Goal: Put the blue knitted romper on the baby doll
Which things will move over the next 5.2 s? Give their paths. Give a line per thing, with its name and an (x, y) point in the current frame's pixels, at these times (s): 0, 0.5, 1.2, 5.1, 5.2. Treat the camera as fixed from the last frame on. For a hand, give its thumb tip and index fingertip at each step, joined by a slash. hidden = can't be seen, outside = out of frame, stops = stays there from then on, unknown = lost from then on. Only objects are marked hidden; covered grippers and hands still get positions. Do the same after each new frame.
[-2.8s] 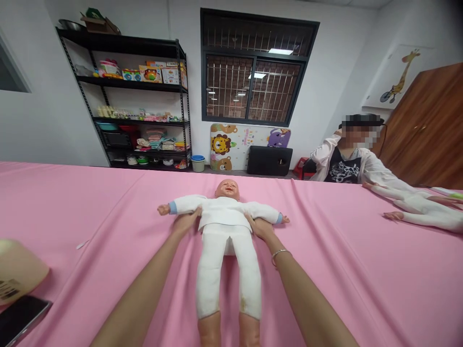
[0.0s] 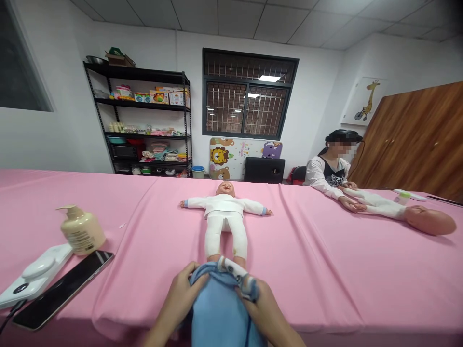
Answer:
blue knitted romper: (221, 308) (218, 287) (218, 240) (215, 232) (215, 232)
left hand: (209, 275)/(205, 281) (206, 245)/(207, 247) unknown
right hand: (238, 287)/(234, 284) (224, 252)/(220, 244) (222, 232)/(219, 218) (226, 210)/(222, 214) (224, 214)/(222, 217)

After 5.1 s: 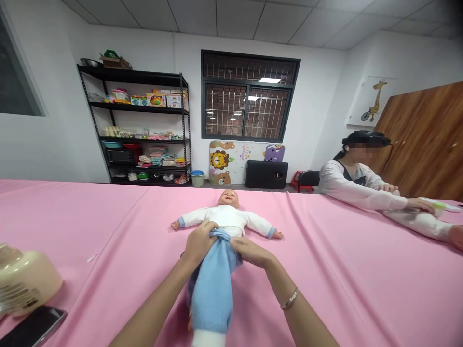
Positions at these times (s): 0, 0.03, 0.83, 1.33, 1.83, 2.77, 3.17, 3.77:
blue knitted romper: (214, 275) (214, 275) (226, 267) (233, 276) (226, 271) (229, 279) (228, 271) (224, 253)
left hand: (217, 234)/(221, 231) (216, 234)/(220, 232) (214, 243)/(219, 243) (239, 266)/(232, 254) (220, 245)/(222, 243) (233, 256)/(239, 253) (229, 248)/(233, 246) (207, 237)/(207, 226)
right hand: (229, 242)/(224, 246) (227, 249)/(224, 250) (238, 232)/(235, 233) (237, 230)/(235, 228) (234, 240)/(233, 237) (251, 267)/(239, 249) unknown

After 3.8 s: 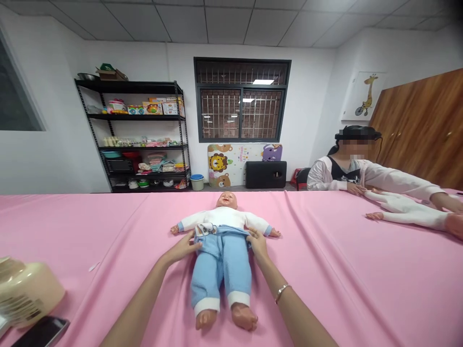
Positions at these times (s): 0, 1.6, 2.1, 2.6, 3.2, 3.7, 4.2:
baby doll in white top with blue cuffs: (224, 231) (224, 231) (224, 231) (224, 231) (218, 241) (220, 244) (221, 252)
left hand: (204, 240)/(204, 230) (205, 230)/(205, 233) (204, 247)/(207, 248) (202, 252)/(207, 248) (206, 248)/(207, 244) unknown
right hand: (244, 228)/(244, 225) (241, 231)/(244, 230) (241, 237)/(243, 239) (247, 233)/(244, 234) (242, 239)/(237, 230) (244, 242)/(241, 245) unknown

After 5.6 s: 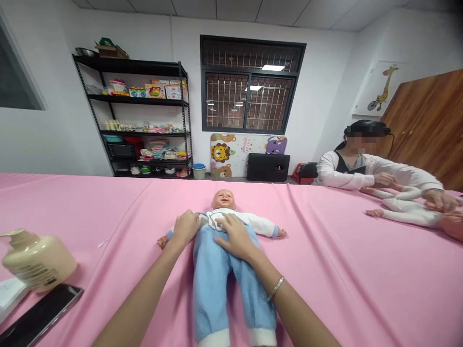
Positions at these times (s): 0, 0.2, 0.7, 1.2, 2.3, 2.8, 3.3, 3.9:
left hand: (199, 219)/(201, 225) (202, 219)/(204, 220) (212, 225)/(211, 219) unknown
right hand: (218, 236)/(216, 221) (213, 244)/(213, 226) (188, 227)/(184, 214) (181, 218)/(180, 211) (211, 230)/(206, 212) (218, 210)/(216, 207) (209, 204)/(209, 204) (242, 217)/(243, 216)

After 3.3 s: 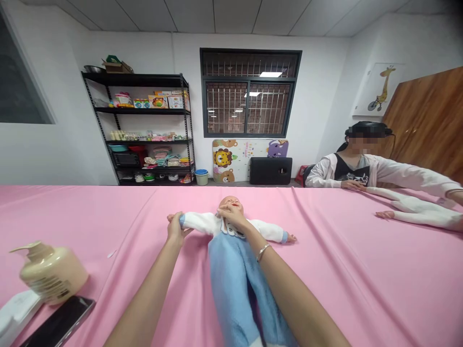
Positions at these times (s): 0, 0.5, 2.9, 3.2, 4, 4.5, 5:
left hand: (183, 213)/(180, 216) (197, 221)/(196, 220) (205, 234)/(210, 238) (211, 244)/(199, 248) (249, 239)/(256, 238) (250, 229)/(252, 232) (248, 229)/(252, 224)
right hand: (217, 210)/(217, 210) (250, 222)/(251, 221) unknown

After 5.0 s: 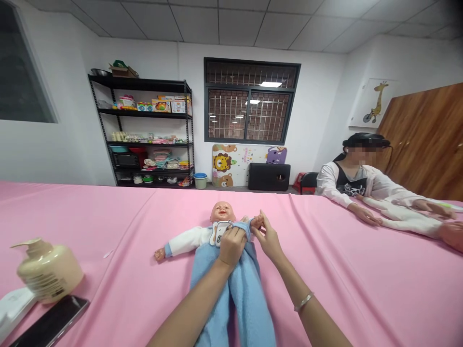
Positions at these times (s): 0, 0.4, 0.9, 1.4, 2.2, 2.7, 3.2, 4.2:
blue knitted romper: (229, 272) (226, 271) (227, 266) (226, 268) (225, 272) (230, 274) (229, 265) (227, 257)
left hand: (245, 233)/(249, 229) (245, 244)/(247, 238) (246, 244)/(255, 240) (245, 233)/(251, 227) (213, 240)/(210, 243) (208, 244)/(208, 245) (201, 236)/(201, 237) (210, 234)/(207, 237)
right hand: (253, 230)/(258, 212) (252, 237)/(246, 237) (250, 219)/(250, 226) unknown

